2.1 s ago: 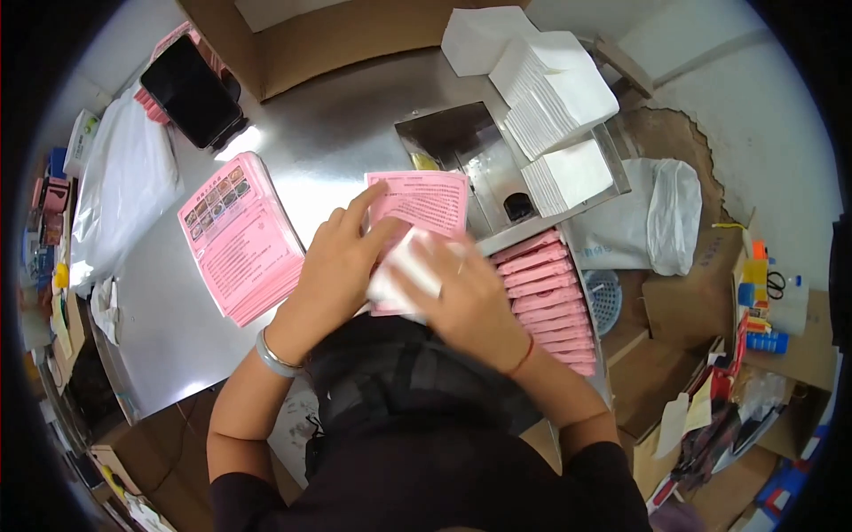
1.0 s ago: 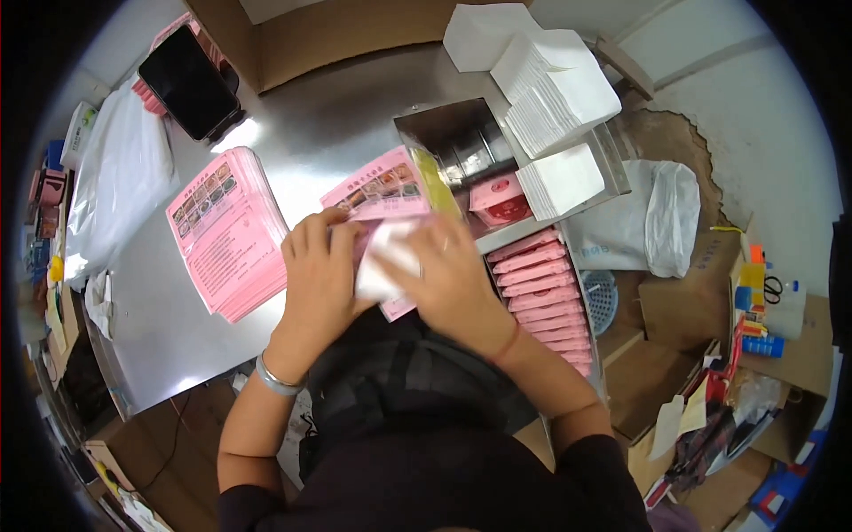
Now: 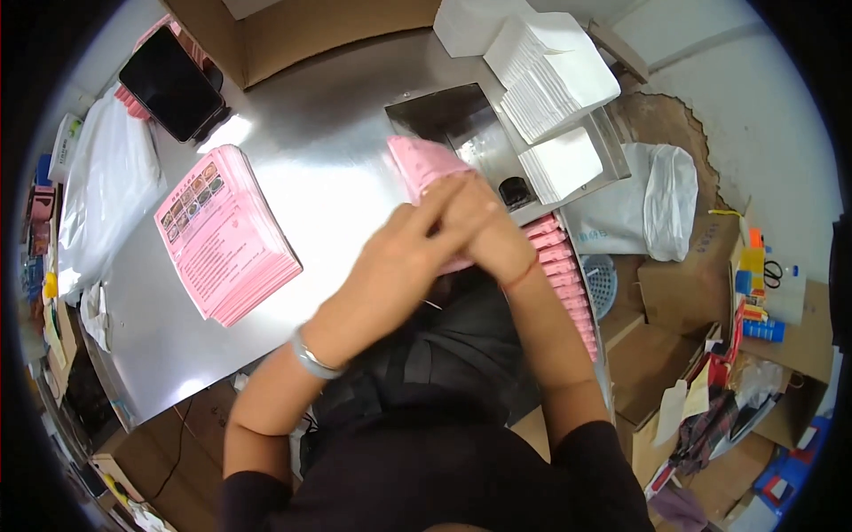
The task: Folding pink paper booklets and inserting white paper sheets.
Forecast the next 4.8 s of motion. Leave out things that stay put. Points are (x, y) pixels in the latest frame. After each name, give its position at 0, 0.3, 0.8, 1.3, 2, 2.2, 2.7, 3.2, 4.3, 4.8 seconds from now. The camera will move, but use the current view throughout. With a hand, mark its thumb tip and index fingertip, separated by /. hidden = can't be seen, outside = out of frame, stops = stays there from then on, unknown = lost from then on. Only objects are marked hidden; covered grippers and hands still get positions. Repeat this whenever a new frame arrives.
pink printed booklet sleeve: (434, 193) (476, 166) (476, 166) hidden hidden hidden hidden hidden hidden hidden
pink printed booklet sleeve: (217, 231) (212, 229) (413, 223) (419, 231) (403, 209) (402, 209) (408, 214) (442, 164) hidden hidden
pink printed booklet sleeve: hidden hidden (215, 233) (215, 233) (215, 233) (215, 233) (215, 233) (215, 233) (409, 220) (401, 210)
folded white paper sheets: hidden hidden (565, 161) (408, 283) (389, 211) (397, 206) hidden hidden hidden hidden
folded white paper sheets: hidden hidden hidden hidden hidden hidden hidden hidden (562, 166) (401, 205)
left hand: (435, 254)/(482, 211) (214, 250)/(189, 235) (421, 262)/(408, 231) (384, 266)/(385, 222) (388, 260)/(365, 205) (386, 263)/(391, 222) (411, 261)/(401, 216) (445, 288)/(451, 231) (400, 270)/(400, 233) (390, 254)/(402, 216)
right hand: (429, 199)/(429, 193) (532, 170)/(539, 155) (552, 186)/(553, 165) (411, 317)/(390, 300) (394, 216)/(369, 201) (524, 182)/(515, 157) (573, 178)/(569, 150) (461, 170)/(461, 164) (554, 184)/(557, 156) (558, 116)/(540, 95)

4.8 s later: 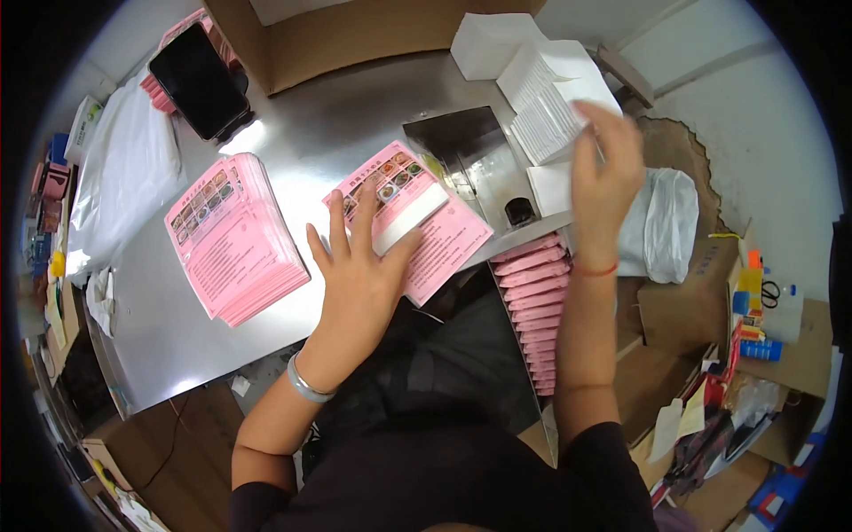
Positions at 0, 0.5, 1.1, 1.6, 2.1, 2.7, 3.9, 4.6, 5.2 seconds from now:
pink printed booklet sleeve: (410, 223) (404, 228) (456, 179) (491, 177) hidden hidden hidden hidden hidden
pink printed booklet sleeve: (226, 235) (226, 235) (226, 235) (244, 220) (313, 229) (404, 212) (482, 182) (482, 182) hidden
pink printed booklet sleeve: hidden hidden hidden hidden (243, 222) (243, 222) (243, 222) (414, 229) (411, 216)
stack of white paper sheets: (552, 124) (552, 124) (552, 124) (552, 124) (558, 142) (560, 170) stops
small stack of white paper sheets: (551, 188) (551, 188) (551, 188) (629, 129) hidden hidden hidden hidden hidden
left hand: (397, 265)/(410, 229) (418, 277)/(394, 235) (428, 315)/(414, 230) (269, 288)/(257, 253) (316, 225)/(303, 211) (404, 272)/(406, 247) (311, 248)/(276, 213) (376, 278)/(373, 238) (428, 253)/(393, 205)
right hand: (562, 137)/(545, 116) (581, 119)/(577, 100) (467, 183)/(470, 175) (603, 153)/(620, 138) (573, 137)/(574, 124) (443, 215)/(429, 199) (503, 168)/(507, 158) (435, 282)/(414, 255) (565, 169)/(570, 149)

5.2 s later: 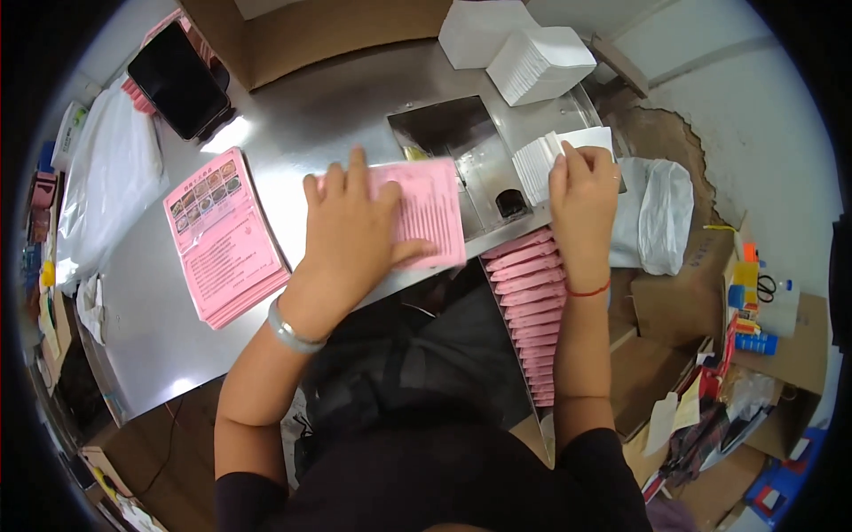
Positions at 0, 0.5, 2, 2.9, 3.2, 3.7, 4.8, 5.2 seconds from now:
pink printed booklet sleeve: (399, 213) (421, 206) hidden hidden hidden hidden hidden hidden
pink printed booklet sleeve: (222, 234) (222, 234) (380, 208) (412, 175) (453, 181) (453, 181) hidden hidden
pink printed booklet sleeve: hidden hidden (222, 234) (222, 234) (222, 234) (411, 244) (413, 217) (454, 173)
left hand: (420, 249)/(383, 201) (428, 272)/(460, 219) (392, 268)/(392, 240) (439, 282)/(468, 233) (264, 230)/(221, 199) (407, 267)/(407, 233) (373, 268)/(394, 209) (307, 242)/(282, 212)
right hand: (560, 163)/(567, 142) (425, 213)/(421, 204) (394, 234)/(375, 217) (425, 194)/(428, 178) (517, 173)/(520, 161) (562, 189)/(561, 160) (405, 303)/(390, 284) (473, 174)/(476, 163)

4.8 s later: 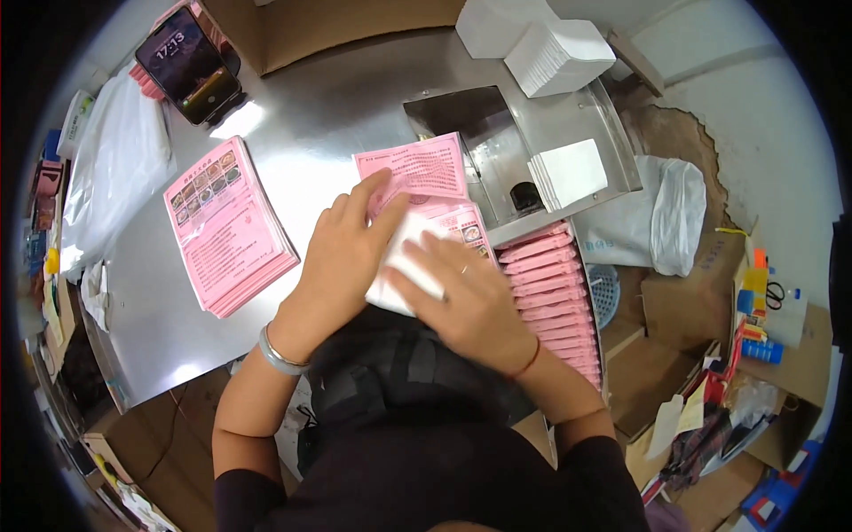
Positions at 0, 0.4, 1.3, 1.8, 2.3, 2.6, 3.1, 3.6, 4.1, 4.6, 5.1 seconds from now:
pink printed booklet sleeve: (425, 206) (469, 162) hidden hidden hidden hidden hidden hidden hidden hidden hidden
pink printed booklet sleeve: (224, 222) (224, 222) (393, 195) (399, 197) (423, 228) (446, 162) (505, 163) hidden hidden hidden hidden
pink printed booklet sleeve: hidden hidden (219, 225) (219, 225) (219, 225) (219, 225) (227, 214) (220, 218) (435, 218) (408, 209) (408, 200)
stack of white paper sheets: (567, 174) (567, 174) (567, 174) (567, 174) (567, 174) (567, 174) (597, 176) hidden hidden hidden hidden
stack of white paper sheets: (559, 57) (559, 57) (559, 57) (559, 57) (559, 57) (559, 57) (559, 57) (545, 54) (582, 127) (576, 152) (576, 152)
folded white paper sheets: hidden hidden hidden (571, 164) (405, 285) hidden hidden hidden hidden hidden hidden
folded white paper sheets: hidden hidden hidden hidden hidden hidden hidden hidden (608, 109) (417, 205) hidden
left hand: (383, 257)/(406, 197) (315, 229)/(289, 198) (394, 262)/(391, 239) (410, 242)/(375, 199) (377, 269)/(389, 214) (455, 289)/(500, 241) (257, 284)/(241, 233) (233, 254)/(212, 239) (434, 260)/(428, 231) (397, 263)/(407, 231) (418, 250)/(384, 200)
right hand: (415, 294)/(401, 274) (489, 163)/(492, 153) (428, 200)/(404, 182) (550, 182)/(555, 164) (421, 307)/(389, 287) (453, 171)/(454, 169) (573, 179)/(582, 166) (543, 33)/(555, 31) (610, 121)/(612, 96) (479, 171)/(461, 152) (594, 153)/(597, 136)

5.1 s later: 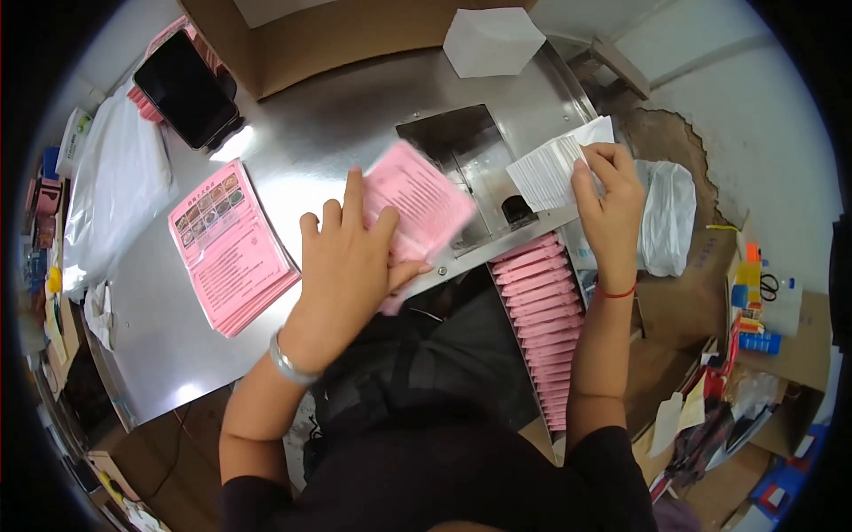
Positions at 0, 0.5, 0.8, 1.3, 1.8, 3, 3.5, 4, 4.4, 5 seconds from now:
pink printed booklet sleeve: (403, 219) (422, 217) (459, 192) (459, 192) hidden hidden hidden hidden hidden hidden
pink printed booklet sleeve: (226, 243) (226, 243) (226, 243) (417, 247) (395, 233) (486, 183) (486, 183) hidden hidden hidden
pink printed booklet sleeve: hidden hidden hidden (218, 249) (218, 249) (213, 245) (400, 238) (390, 221) (416, 235) (488, 183)
folded white paper sheets: hidden hidden hidden hidden hidden (577, 155) (397, 292) hidden hidden hidden
folded white paper sheets: hidden hidden hidden hidden hidden hidden hidden (570, 165) (411, 287) hidden
left hand: (414, 266)/(380, 219) (427, 274)/(454, 219) (243, 244)/(215, 229) (426, 285)/(413, 246) (384, 264)/(374, 232) (211, 252)/(193, 248) (366, 277)/(365, 233) (429, 252)/(408, 202) (382, 268)/(397, 224) (198, 261)/(182, 261)
right hand: (579, 164)/(581, 146) (430, 223)/(422, 208) (524, 156)/(521, 149) (580, 175)/(577, 150) (545, 169)/(542, 152) (546, 171)/(557, 152) (414, 311)/(384, 289) (540, 174)/(551, 156) (449, 290)/(440, 255) (547, 190)/(556, 174)

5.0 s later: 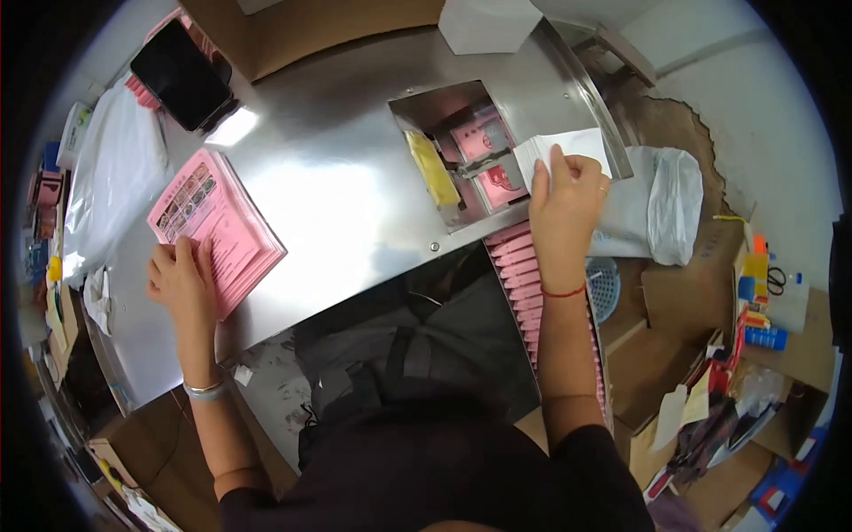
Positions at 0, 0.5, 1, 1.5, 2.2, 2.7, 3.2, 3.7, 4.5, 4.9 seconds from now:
pink printed booklet sleeve: (206, 229) (407, 216) (396, 198) (418, 211) (487, 162) (487, 162) hidden hidden hidden hidden
pink printed booklet sleeve: hidden (263, 206) (263, 206) (263, 206) (326, 194) (401, 239) (400, 206) (387, 207) (479, 154) (479, 154)
pink printed booklet sleeve: hidden (199, 236) (199, 236) (199, 236) (199, 236) (199, 236) (199, 236) (199, 236) (199, 236) (217, 205)
stack of white paper sheets: (559, 156) (559, 156) (559, 156) (559, 156) (559, 156) (559, 156) (559, 156) (559, 156) (559, 156) (539, 27)
folded white paper sheets: (572, 149) (411, 258) hidden hidden hidden hidden hidden hidden hidden hidden
folded white paper sheets: hidden hidden (570, 155) (406, 262) hidden hidden hidden hidden hidden hidden
folded white paper sheets: hidden hidden hidden hidden (565, 158) (562, 163) (400, 204) hidden hidden hidden
left hand: (197, 242)/(181, 242) (378, 259)/(369, 214) (418, 224)/(403, 172) (382, 255)/(398, 199) (330, 206)/(317, 195) (388, 272)/(388, 233) (376, 264)/(363, 241) (428, 240)/(411, 189) (343, 272)/(285, 189) (252, 284)/(244, 240)
right hand: (548, 169)/(557, 154) (423, 272)/(402, 248) (541, 168)/(552, 151) (426, 274)/(410, 243) (533, 179)/(545, 158) (554, 191)/(552, 170) (406, 219)/(392, 194) (537, 177)/(540, 154) (502, 160)/(510, 145) (512, 42)/(521, 23)

